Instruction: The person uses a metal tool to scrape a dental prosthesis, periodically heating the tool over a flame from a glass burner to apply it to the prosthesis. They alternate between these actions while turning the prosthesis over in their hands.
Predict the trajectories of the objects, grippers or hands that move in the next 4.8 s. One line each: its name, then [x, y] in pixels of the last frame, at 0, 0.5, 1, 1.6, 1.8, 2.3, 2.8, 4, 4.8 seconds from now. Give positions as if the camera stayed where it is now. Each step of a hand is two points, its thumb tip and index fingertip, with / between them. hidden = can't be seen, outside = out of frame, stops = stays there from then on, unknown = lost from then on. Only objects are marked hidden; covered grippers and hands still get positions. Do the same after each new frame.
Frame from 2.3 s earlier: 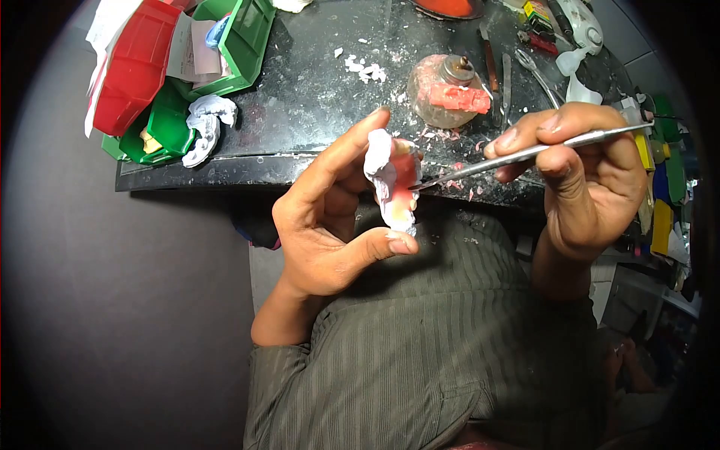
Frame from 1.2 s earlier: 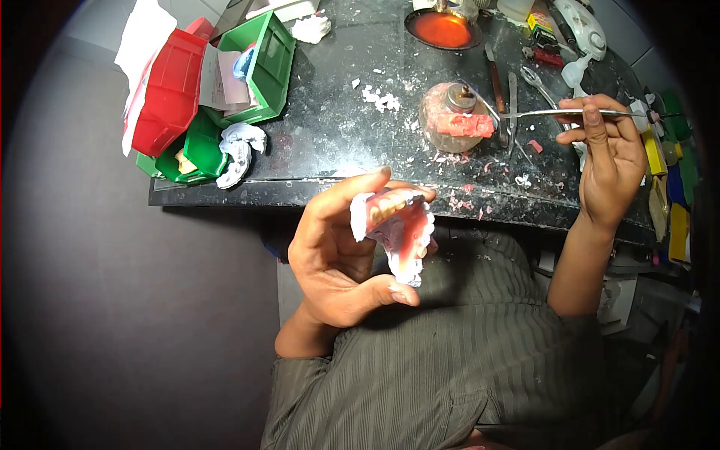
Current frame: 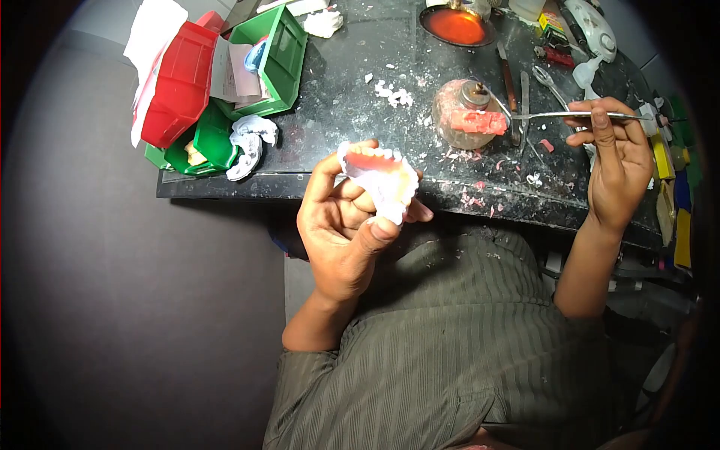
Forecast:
pink wax denture on white cast: [382, 180] [375, 182] [376, 184] [371, 187] [368, 192] [382, 198] [434, 216] [434, 216] [442, 226]
slim double-ended metal wax carver: [579, 114] [580, 114] [580, 115] [580, 116] [580, 117] [565, 148] hidden [569, 150] [569, 150]
flat steel scalpel: [524, 108] [524, 108] [524, 108] [524, 108] [524, 108] [524, 108] [524, 108] [617, 108] [597, 133]
left hand: [390, 224]/[364, 141] [296, 200]/[383, 142] [282, 192]/[388, 151] [285, 177]/[385, 145] [297, 174]/[385, 144] [315, 186]/[398, 148] [410, 249]/[431, 163] [445, 271]/[406, 132] [459, 296]/[443, 161]
right hand: [598, 111]/[591, 98] [595, 111]/[589, 98] [595, 112]/[589, 99] [597, 113]/[589, 100] [596, 112]/[589, 101] [559, 131]/[566, 133] [533, 129]/[540, 123] [617, 134]/[596, 121] [583, 150]/[567, 139]

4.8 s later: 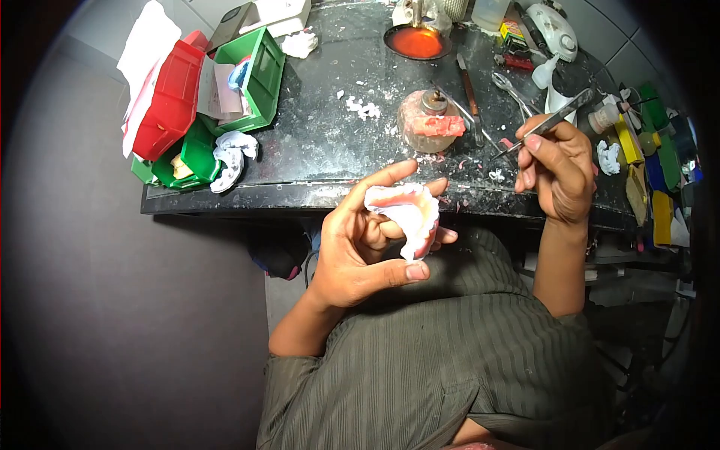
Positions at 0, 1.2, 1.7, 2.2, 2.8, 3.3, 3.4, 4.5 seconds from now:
flat steel scalpel: [549, 123] [520, 227] [516, 235] [544, 188] [562, 192] [562, 199] [560, 202] [543, 213]
left hand: [428, 274]/[406, 160] [419, 275]/[410, 167] [402, 260]/[423, 176] unknown
right hand: [535, 138]/[519, 131] [471, 227]/[467, 210] [470, 225]/[465, 212] [540, 190]/[537, 175] [564, 225]/[550, 207] [561, 227]/[558, 212] [558, 222]/[560, 207] [546, 227]/[546, 210]

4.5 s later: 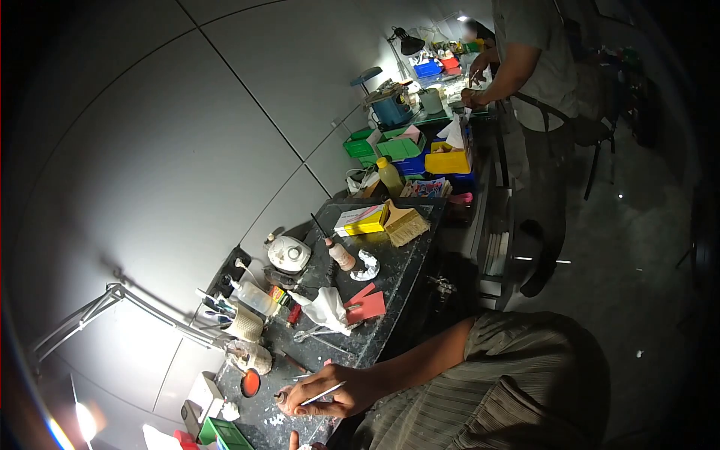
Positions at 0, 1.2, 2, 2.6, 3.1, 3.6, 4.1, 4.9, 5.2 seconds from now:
flat steel scalpel: [318, 396] [320, 418] [326, 422] [329, 425] [328, 425] [330, 421] [320, 413] stops
right hand: [303, 411]/[297, 408] [310, 430]/[300, 425] [305, 435]/[299, 432] [306, 438]/[301, 434] [306, 439]/[300, 434] [307, 434]/[301, 431] stops

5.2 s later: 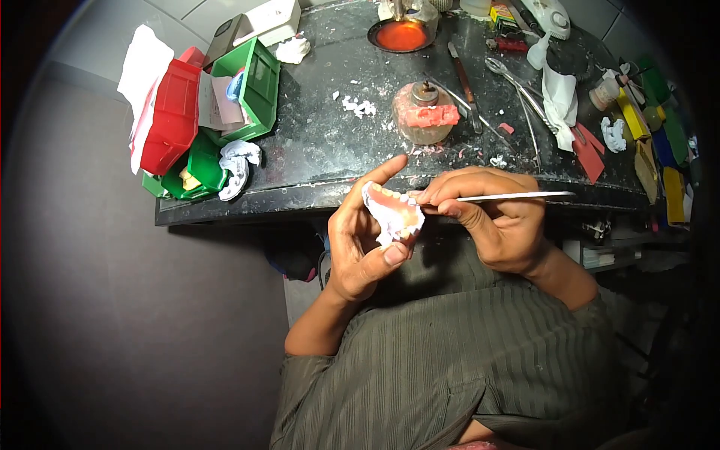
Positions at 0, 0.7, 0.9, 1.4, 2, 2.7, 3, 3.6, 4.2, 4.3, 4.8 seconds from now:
pink wax denture on white cast: [393, 213] [385, 210] [384, 209] [366, 223] [355, 174] [298, 153] [276, 155] [294, 129] [318, 130] stops
flat steel scalpel: [497, 197] [525, 160] [532, 155] [539, 153] [489, 152] [477, 97] stops
round glass spirit burner: [424, 112] [424, 112] [424, 112] [424, 112] [424, 112] [424, 112] [422, 112] [401, 145] [395, 150] stops
left hand: [407, 251]/[396, 162] [349, 221]/[389, 165] [353, 228]/[388, 168] [315, 235]/[387, 159] [375, 206]/[350, 139] [266, 183]/[280, 130] [270, 186]/[265, 139] [347, 179]/[259, 109] [371, 194]/[284, 102] [371, 194]/[287, 103] [361, 189]/[287, 103]
right hand: [446, 205]/[440, 196] [496, 176]/[483, 166] [504, 170]/[491, 162] [500, 174]/[490, 169] [457, 174]/[473, 184] [444, 144]/[471, 101] [416, 144]/[446, 91] [403, 181]/[421, 106] [402, 182]/[417, 109] stops

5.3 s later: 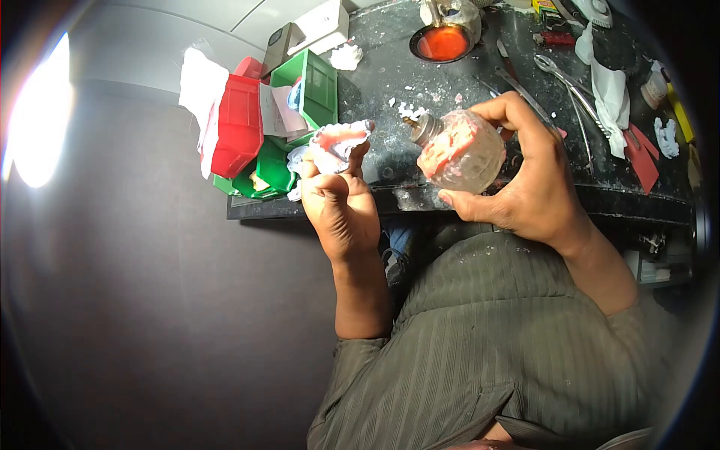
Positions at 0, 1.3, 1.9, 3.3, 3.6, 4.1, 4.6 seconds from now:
pink wax denture on white cast: [339, 145] [350, 152] [354, 183] [381, 193] [377, 213] [366, 219] [373, 206]
round glass spirit burner: [461, 152] [451, 165] [463, 173] [472, 129] stops
wooden-handled wax knife: [512, 74] [512, 74] [512, 74] [512, 74] [512, 74] [534, 59] [523, 52]
left hand: [315, 184]/[327, 128] [342, 189]/[341, 138] [289, 171]/[372, 156] [297, 197]/[395, 173] [293, 225]/[403, 175] [289, 245]/[388, 170] [294, 222]/[391, 169]
right hand: [460, 190]/[475, 126] [453, 202]/[466, 139] [469, 212]/[471, 141] [519, 66]/[532, 66] [504, 69]/[522, 67] [522, 38]/[529, 33] [565, 33]/[555, 21]

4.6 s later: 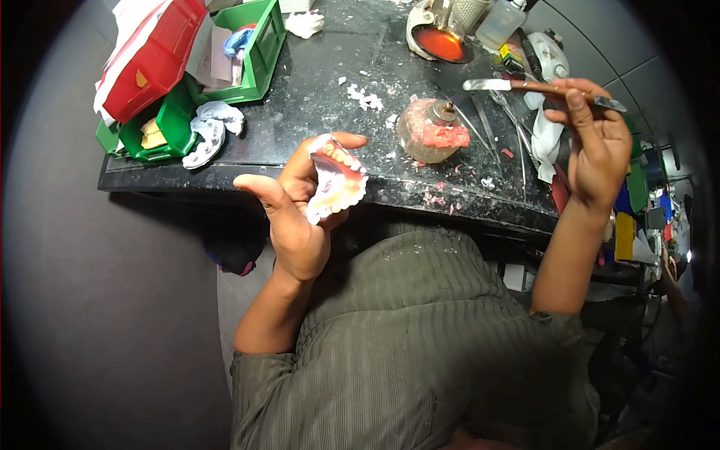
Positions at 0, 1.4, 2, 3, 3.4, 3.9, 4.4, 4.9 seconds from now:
pink wax denture on white cast: [335, 181] [378, 177] [378, 178] [379, 177] [378, 177] stops
wooden-handled wax knife: [544, 89] [510, 156] [487, 169] [484, 169] [483, 173] [486, 168] [529, 116] [552, 79]
left hand: [219, 184]/[355, 144] [409, 223]/[371, 139] [412, 222]/[372, 140] [412, 223]/[373, 141] [410, 224]/[372, 142] [414, 227]/[372, 143] [410, 223]/[375, 143] [410, 224]/[373, 138]
right hand: [573, 91]/[565, 80] [547, 163]/[548, 138] [516, 174]/[519, 148] [513, 174]/[517, 154] [513, 176]/[517, 153] [517, 171]/[520, 149] [567, 129]/[566, 107] [576, 94]/[578, 78]

